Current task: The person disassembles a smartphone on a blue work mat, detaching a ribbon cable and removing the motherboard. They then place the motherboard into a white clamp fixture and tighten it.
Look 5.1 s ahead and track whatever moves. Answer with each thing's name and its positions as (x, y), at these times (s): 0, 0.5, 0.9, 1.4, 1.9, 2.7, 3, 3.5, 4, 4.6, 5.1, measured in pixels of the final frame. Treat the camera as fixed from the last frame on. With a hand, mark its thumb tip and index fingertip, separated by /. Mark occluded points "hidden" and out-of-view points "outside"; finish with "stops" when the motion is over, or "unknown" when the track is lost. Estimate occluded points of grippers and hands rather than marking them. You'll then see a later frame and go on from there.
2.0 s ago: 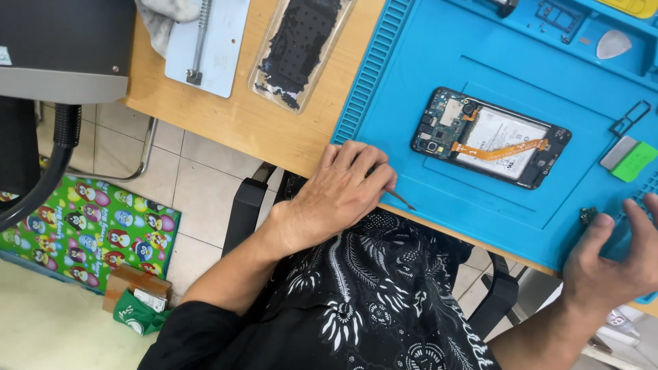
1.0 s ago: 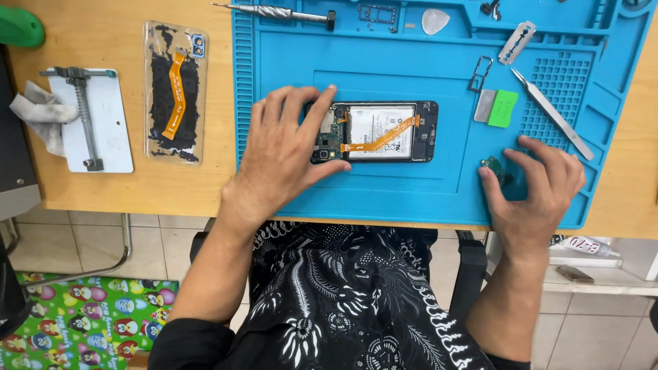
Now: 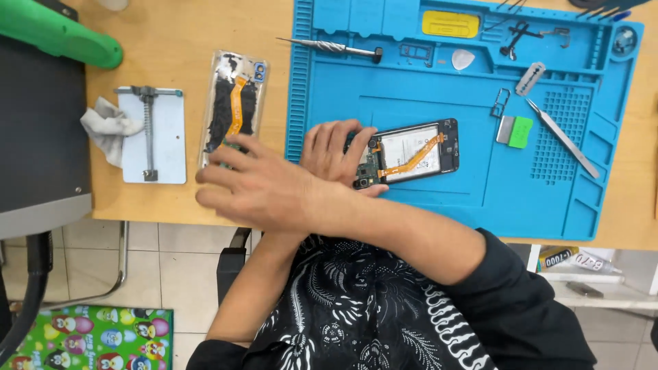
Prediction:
opened black smartphone: (401, 154) (405, 155) (454, 153) (432, 142) (446, 148) (452, 147) (453, 146) (466, 143) (481, 155) (466, 119) (461, 130)
small green circuit board: (359, 166) (231, 157) stops
left hand: (390, 187)/(369, 129) (380, 186)/(381, 130) (438, 199)/(415, 129) (440, 86)/(440, 25) (432, 116)/(438, 73) (433, 124)/(438, 70) (433, 127)/(438, 68) (436, 137)/(449, 113) (444, 130)/(459, 115) (427, 136)/(431, 145) (443, 141)/(457, 120)
right hand: (213, 197)/(212, 197) (486, 210)/(502, 182) (452, 172)/(457, 117) (428, 132)/(419, 111) (434, 140)/(431, 116) (439, 148)/(448, 149) (435, 152)/(454, 158) (433, 152)/(460, 165) (446, 147)/(442, 135) (458, 125)/(445, 120) (453, 125)/(456, 121)

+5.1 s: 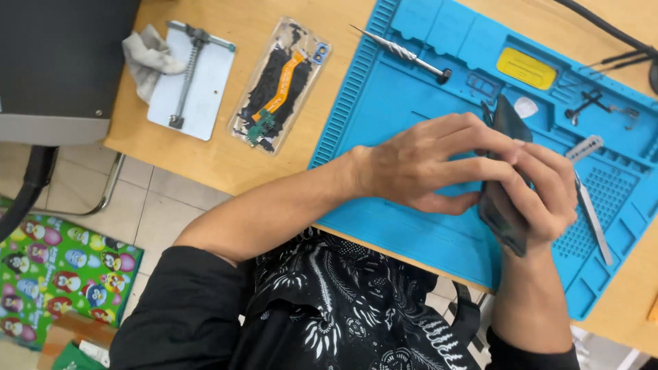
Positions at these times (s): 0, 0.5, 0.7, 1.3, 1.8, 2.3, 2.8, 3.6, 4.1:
opened black smartphone: (505, 180) (509, 188) (507, 198) (504, 197) (499, 192) (565, 164) (573, 163) (566, 145) (569, 146)
left hand: (489, 187)/(515, 173) (490, 235)/(482, 224) (486, 245)/(483, 228) (499, 253)/(499, 240) (492, 253)/(500, 247) (492, 178)/(514, 118) (501, 172)/(522, 119) (493, 151)/(501, 103) (492, 145)/(493, 117)
right hand: (501, 173)/(506, 170) (490, 191)/(477, 173) (490, 200)/(474, 185) (492, 200)/(471, 188) (488, 191)/(468, 178) (583, 169)/(616, 143) (601, 177)/(629, 144) (556, 166)/(598, 130) (477, 167)/(521, 143)

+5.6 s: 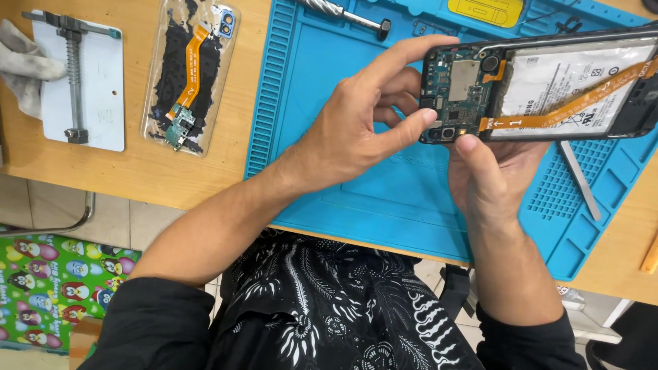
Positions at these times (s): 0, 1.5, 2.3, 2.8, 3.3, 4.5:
opened black smartphone: (540, 88) (527, 79) (253, 42) (197, 61) (183, 78) (183, 78)
small green circuit board: (180, 126) (180, 126) (120, 154) (74, 175) (107, 204) (429, 277)
left hand: (434, 115)/(450, 42) (439, 119)/(450, 20) (167, 149)/(148, 150) (69, 196)/(45, 190) (46, 233)/(81, 216) (419, 298)/(420, 261)
right hand: (462, 134)/(524, 77) (470, 116)/(522, 57) (260, 119)/(274, 1) (221, 126)/(205, 10) (213, 129)/(191, 40) (476, 288)/(439, 281)

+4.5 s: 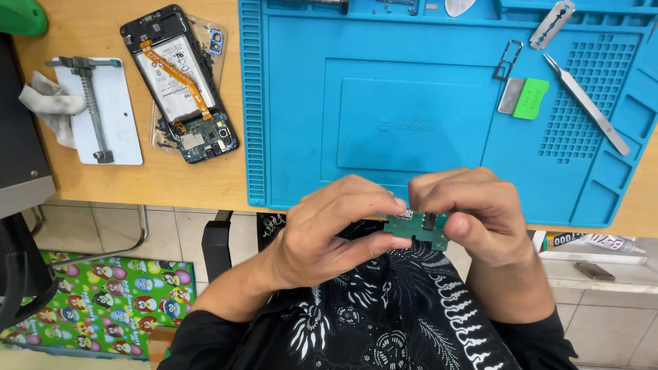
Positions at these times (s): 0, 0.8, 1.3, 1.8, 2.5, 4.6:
small green circuit board: (418, 227) (425, 244) (377, 141) (372, 136) stops
white clamp fixture with metal spring: (99, 111) (99, 111) (99, 111) (99, 111) (99, 111) (107, 132)
left hand: (404, 245)/(397, 207) (408, 262)/(396, 238) (371, 147)/(375, 137) (256, 244)/(254, 224) (235, 245)/(240, 239) (104, 158)/(88, 164)
right hand: (452, 223)/(430, 230) (463, 253)/(416, 241) (439, 196)/(431, 190) (445, 291)/(435, 279) (447, 282)/(445, 280) unknown

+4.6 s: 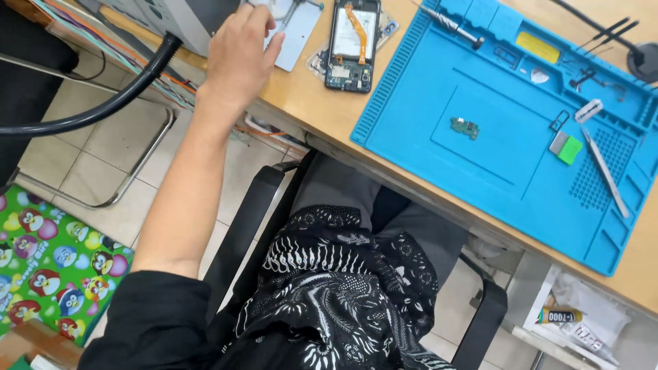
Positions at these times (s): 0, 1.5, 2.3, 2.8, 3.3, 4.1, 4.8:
small green circuit board: (465, 127) (521, 141) (526, 144) (526, 144) (526, 144) (485, 109) hidden
white clamp fixture with metal spring: (288, 29) (456, 146) stops
left hand: (284, 37)/(270, 34) (336, 26)/(335, 7) (510, 123)/(515, 126) (513, 139)/(513, 139) (502, 146)/(509, 150) (494, 108)/(501, 93) (474, 160)/(484, 149)

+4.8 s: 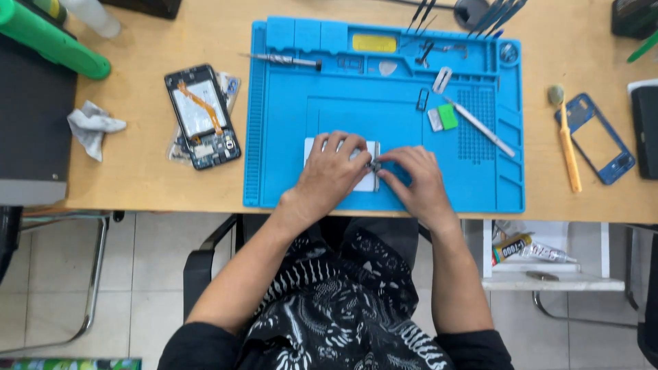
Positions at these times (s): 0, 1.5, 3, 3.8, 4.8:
small green circuit board: hidden (366, 157) (369, 169) (376, 175) (369, 171)
left hand: (364, 167)/(365, 156) (365, 161)/(367, 146) (372, 181)/(370, 156) (378, 178)/(376, 156) (377, 190)/(364, 166)
right hand: (380, 171)/(377, 158) (380, 168)/(381, 160) (380, 170)/(385, 163) (383, 181)/(385, 179) (397, 165)/(393, 168)

